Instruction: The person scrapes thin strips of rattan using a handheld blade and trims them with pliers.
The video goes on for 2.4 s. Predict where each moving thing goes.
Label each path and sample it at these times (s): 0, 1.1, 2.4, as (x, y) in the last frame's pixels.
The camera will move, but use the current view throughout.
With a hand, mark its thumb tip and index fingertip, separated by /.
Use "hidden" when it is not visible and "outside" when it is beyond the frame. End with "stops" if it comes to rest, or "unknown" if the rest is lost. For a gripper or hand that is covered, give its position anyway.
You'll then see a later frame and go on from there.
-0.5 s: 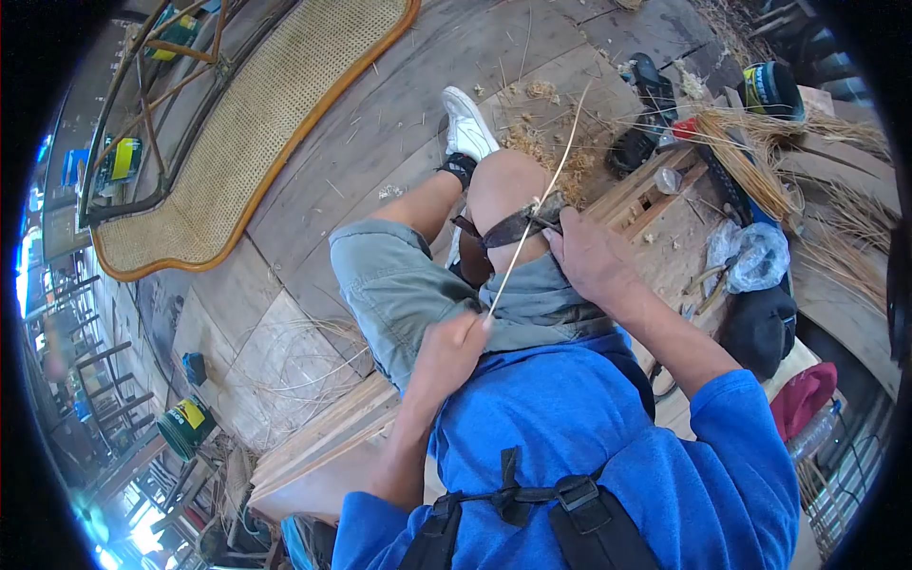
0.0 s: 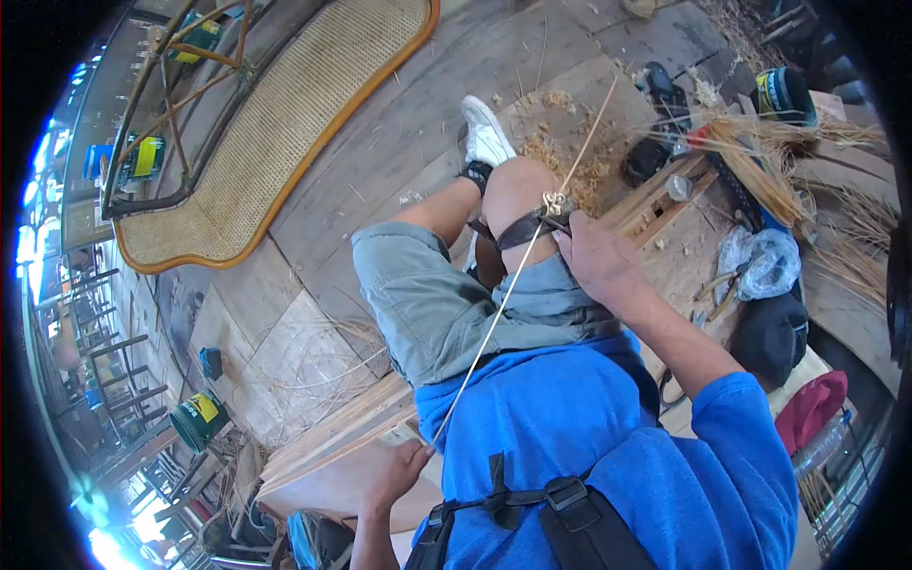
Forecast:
thin rattan strip: (527, 254) (507, 315) (541, 224)
handheld scraping blade: (557, 225) (581, 214) (618, 205)
left hand: (428, 449)/(418, 458) (441, 411)/(433, 414) (529, 245)/(538, 257)
right hand: (562, 237)/(579, 233) (581, 216)/(594, 219) (623, 213)/(623, 213)

